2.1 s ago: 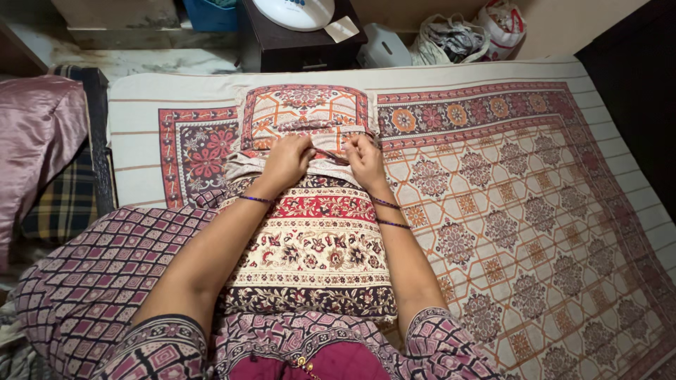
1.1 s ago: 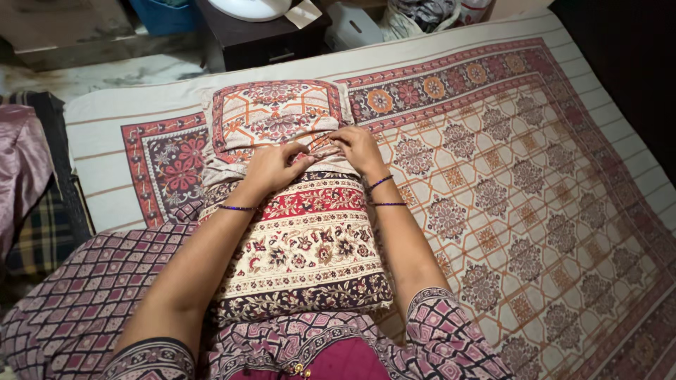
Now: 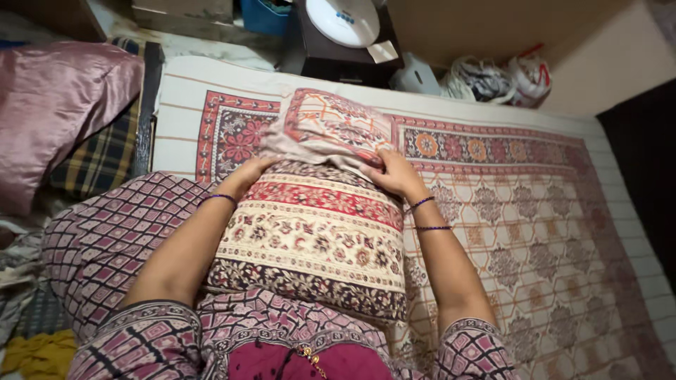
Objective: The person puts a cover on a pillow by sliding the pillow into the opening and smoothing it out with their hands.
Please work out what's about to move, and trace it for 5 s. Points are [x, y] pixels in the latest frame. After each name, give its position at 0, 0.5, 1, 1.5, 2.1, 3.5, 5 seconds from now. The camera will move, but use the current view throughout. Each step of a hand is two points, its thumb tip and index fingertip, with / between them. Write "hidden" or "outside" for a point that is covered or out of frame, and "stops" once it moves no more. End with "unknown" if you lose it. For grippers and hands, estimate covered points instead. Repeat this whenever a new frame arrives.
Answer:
cream, red and black floral pillow: [315, 232] [356, 217] [344, 229] [337, 234] [335, 239] [344, 237] [345, 245]
pink and orange patterned pillowcase: [330, 131] [335, 90] [330, 113] [334, 125] [339, 128] [334, 117] [324, 122]
left hand: [281, 158]/[285, 165] [344, 148]/[335, 140] [306, 154]/[307, 144] [297, 154]/[297, 148] [304, 134]/[302, 131] [320, 138]/[318, 122] [309, 154]/[308, 156]
right hand: [365, 171]/[378, 157] [358, 124]/[354, 115] [342, 138]/[334, 135] [320, 124]/[319, 122] [318, 123]/[322, 122] [352, 116]/[353, 120] [339, 135]/[336, 127]

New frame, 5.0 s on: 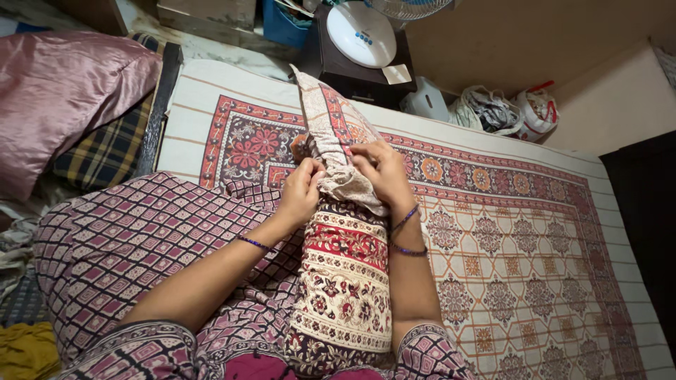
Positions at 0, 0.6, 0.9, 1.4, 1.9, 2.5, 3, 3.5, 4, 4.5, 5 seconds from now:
cream, red and black floral pillow: [343, 270] [335, 266] [332, 265] [329, 263] [324, 264] [321, 264] [323, 272] [322, 274] [287, 263] [268, 249] [281, 256]
pink and orange patterned pillowcase: [340, 142] [338, 154] [338, 151] [341, 150] [337, 151] [335, 149] [331, 157] [348, 168] [358, 149] [346, 130] [340, 131]
left hand: [320, 172]/[318, 173] [300, 173]/[305, 169] [291, 180]/[293, 163] [284, 177]/[292, 165] [292, 177]/[295, 174] [293, 169]/[294, 161] [281, 171]/[284, 162] [277, 173]/[286, 158] [341, 145]/[352, 136] [349, 116]/[343, 110] [343, 123]/[339, 117]
right hand: [353, 159]/[352, 149] [329, 147]/[332, 148] [322, 150]/[326, 151] [321, 144]/[325, 143] [316, 154]/[320, 151] [319, 154]/[322, 153] [349, 178]/[350, 165] [404, 229]/[402, 220] [346, 203]/[368, 172] [361, 146]/[351, 144] [363, 145]/[365, 141]

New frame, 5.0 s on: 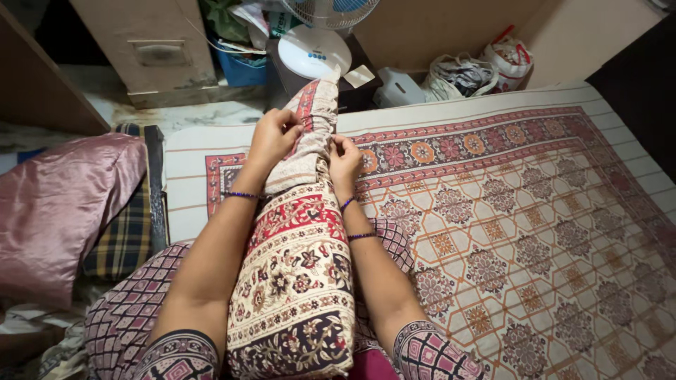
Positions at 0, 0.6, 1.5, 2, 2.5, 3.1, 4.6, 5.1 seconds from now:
left hand: [301, 129]/[296, 125] [307, 124]/[303, 127] [315, 132]/[305, 146] [310, 131]/[307, 128] [306, 131]/[302, 130] [315, 147]/[308, 150] [323, 157]/[318, 157] [321, 165]/[317, 155]
right hand: [331, 142]/[332, 138] [346, 152]/[347, 150] [335, 148]/[332, 143] [338, 149]/[339, 147] [332, 147]/[329, 140] [339, 155]/[334, 155] [350, 176]/[346, 164] [344, 182]/[344, 178]

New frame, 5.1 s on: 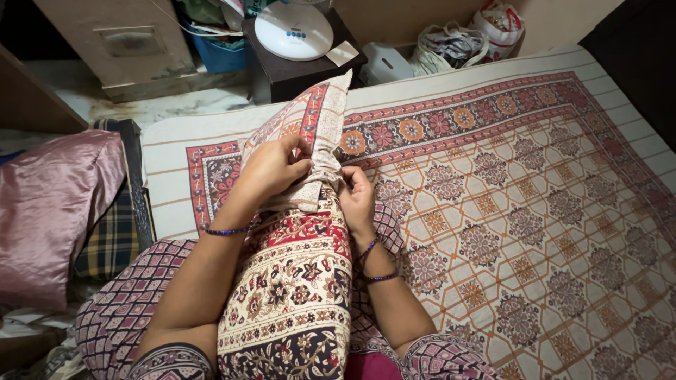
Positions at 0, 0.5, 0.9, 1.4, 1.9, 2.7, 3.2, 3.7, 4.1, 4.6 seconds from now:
cream, red and black floral pillow: [289, 285] [291, 289] [307, 274] [335, 263] [335, 265] [286, 264] [286, 275] [288, 282] [286, 282] [294, 292]
pink and orange patterned pillowcase: [298, 141] [297, 144] [290, 154] [301, 154] [303, 155] [286, 113] [277, 123] [280, 127] [282, 130] [284, 139]
left hand: [309, 165]/[305, 154] [313, 172]/[310, 166] [337, 164]/[336, 147] [360, 183]/[359, 153] [362, 185]/[366, 167] [276, 156]/[275, 139] [281, 175]/[275, 160] [287, 190]/[286, 171] [284, 199]/[286, 177] [299, 206]/[294, 197]
right hand: [335, 179]/[336, 175] [345, 182]/[345, 182] [350, 178]/[344, 174] [371, 176]/[371, 171] [372, 182]/[375, 176] [308, 155]/[312, 154] [309, 184]/[305, 158] [316, 199]/[307, 176] [303, 190]/[317, 180] [323, 201]/[326, 195]

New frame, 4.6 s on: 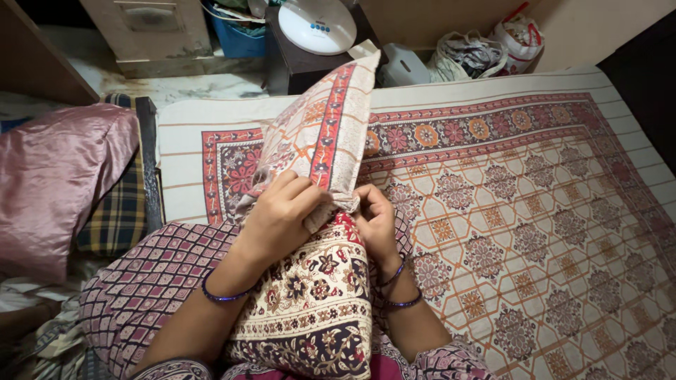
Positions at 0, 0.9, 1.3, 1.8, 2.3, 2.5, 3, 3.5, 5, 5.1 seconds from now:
cream, red and black floral pillow: [312, 293] [320, 267] [341, 257] [380, 259] [384, 262] [388, 265] [396, 270] [397, 273] [382, 280] [385, 281]
pink and orange patterned pillowcase: [317, 137] [330, 163] [344, 161] [352, 118] [340, 127] [338, 130] [335, 138] [326, 145] [322, 152] [325, 155]
left hand: [327, 209]/[324, 200] [254, 208]/[259, 199] [287, 167]/[283, 158] [357, 160]/[347, 136] [344, 176]/[334, 173] [348, 189]/[332, 189] [359, 203]/[345, 201] [357, 218]/[356, 209] [334, 223]/[318, 194] [330, 222]/[320, 199]
right hand: [345, 203]/[348, 198] [402, 211]/[400, 198] [426, 227]/[425, 215] [396, 157]/[394, 149] [385, 184]/[378, 169] [397, 176]/[390, 159] [388, 175]/[365, 131] [348, 164]/[348, 159] [366, 199]/[361, 169] [359, 206]/[359, 190]

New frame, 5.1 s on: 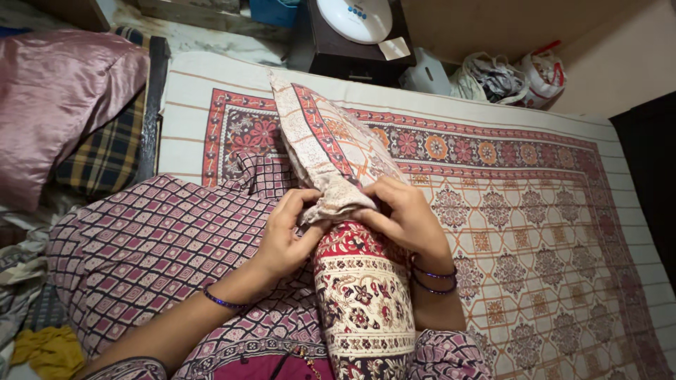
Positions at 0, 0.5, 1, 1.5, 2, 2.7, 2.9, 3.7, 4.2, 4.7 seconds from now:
cream, red and black floral pillow: [363, 296] [364, 310] [367, 330] [349, 233] [331, 252] [323, 282] [317, 281] [312, 298] [309, 275] [283, 279]
pink and orange patterned pillowcase: [336, 153] [335, 173] [338, 187] [350, 97] [314, 126] [306, 141] [303, 141] [323, 181] [354, 138] [376, 148]
left hand: [323, 222]/[319, 196] [301, 255]/[307, 237] [311, 268]/[319, 251] [341, 134]/[340, 113] [303, 170]/[300, 155] [289, 202]/[288, 176] [281, 205]/[294, 183] [236, 264]/[247, 216] [238, 262]/[250, 231] [301, 188]/[318, 173]
right hand: [357, 214]/[361, 198] [359, 234]/[354, 222] [361, 287]/[362, 269] [385, 143]/[384, 131] [342, 188]/[346, 157] [342, 221]/[343, 204] [338, 225]/[340, 205] [403, 276]/[386, 259] [357, 267]/[357, 202] [350, 215]/[354, 204]

